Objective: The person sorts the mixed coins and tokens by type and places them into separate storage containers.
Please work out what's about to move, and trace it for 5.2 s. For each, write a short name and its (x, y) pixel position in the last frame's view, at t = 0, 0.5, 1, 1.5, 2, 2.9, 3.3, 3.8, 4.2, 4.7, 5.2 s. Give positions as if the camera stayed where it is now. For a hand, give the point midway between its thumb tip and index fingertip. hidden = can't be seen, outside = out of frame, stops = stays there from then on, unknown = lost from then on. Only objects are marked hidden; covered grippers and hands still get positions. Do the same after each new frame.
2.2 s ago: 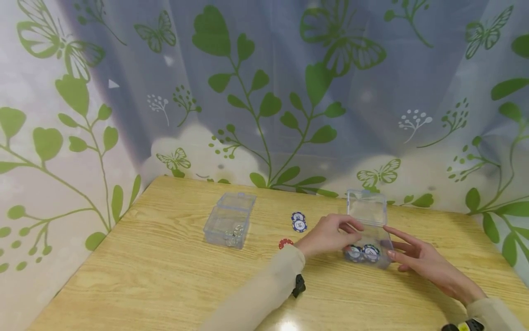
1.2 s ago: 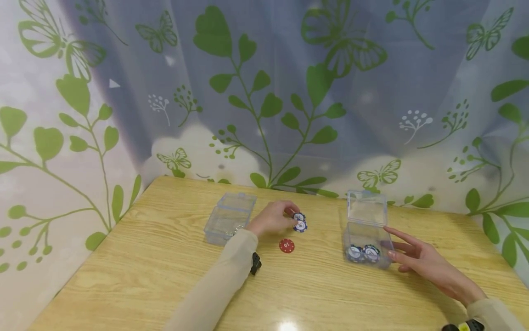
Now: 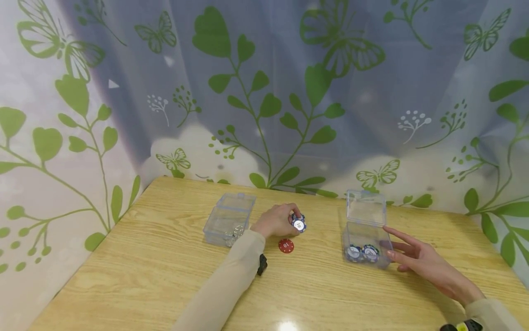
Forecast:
blue and white poker chip: (299, 224) (301, 226) (302, 227) (305, 225) (310, 220) (329, 222) (340, 226) (350, 230) (360, 233) (369, 235) (370, 239)
left hand: (298, 224) (299, 223) (297, 221) (300, 218) (305, 215) (323, 216) (333, 220) (343, 223) (352, 225) (360, 228) (362, 228)

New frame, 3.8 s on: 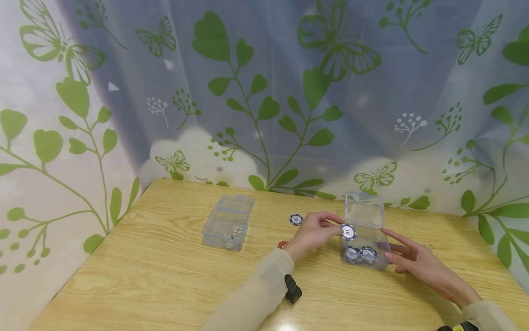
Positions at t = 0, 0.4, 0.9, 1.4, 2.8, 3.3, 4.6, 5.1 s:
blue and white poker chip: (348, 232) (358, 234) (367, 236) (368, 240) (352, 242) stops
left hand: (341, 225) (350, 227) (358, 229) (360, 230) (307, 230) (290, 236) (284, 244) (286, 239)

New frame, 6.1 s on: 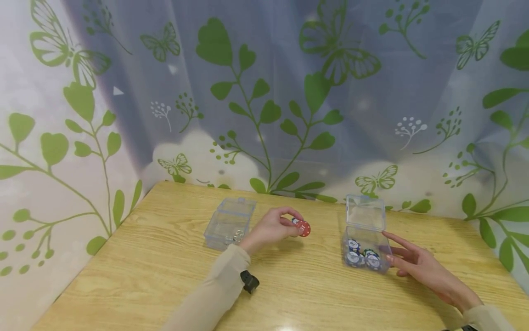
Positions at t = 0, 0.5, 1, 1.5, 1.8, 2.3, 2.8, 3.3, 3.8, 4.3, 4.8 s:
red poker chip: (303, 229) (319, 232) (334, 238) (345, 240) (355, 241) (365, 242) (365, 246) (361, 252) (355, 256) stops
left hand: (301, 224) (317, 227) (330, 233) (341, 234) (351, 236) (360, 235) (361, 235) (361, 236) (357, 231) (329, 216) (302, 206)

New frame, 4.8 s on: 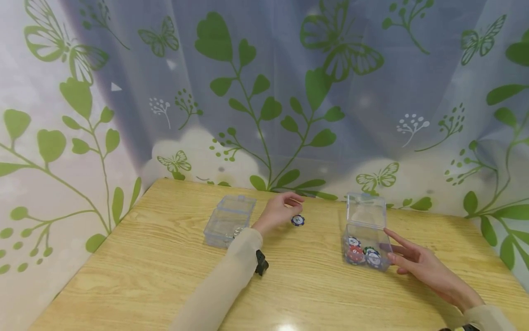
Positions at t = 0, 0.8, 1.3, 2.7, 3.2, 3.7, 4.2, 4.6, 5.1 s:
blue and white poker chip: (298, 221) (298, 220) (299, 222) (302, 219) (309, 219) (321, 221) (323, 223) (328, 225) (338, 227)
left hand: (302, 204) (298, 217) (298, 222) (300, 214) (306, 214) (315, 216) (317, 217) (322, 218) (332, 221)

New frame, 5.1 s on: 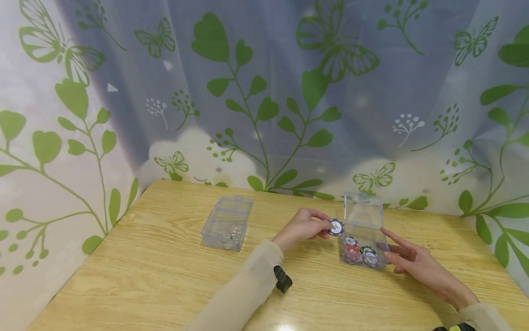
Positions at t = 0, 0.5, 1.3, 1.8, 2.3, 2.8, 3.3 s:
blue and white poker chip: (336, 227) (346, 231) (360, 236) (365, 244) (357, 256) stops
left hand: (329, 221) (339, 224) (353, 227) (359, 234) (356, 232) (340, 228) (307, 231)

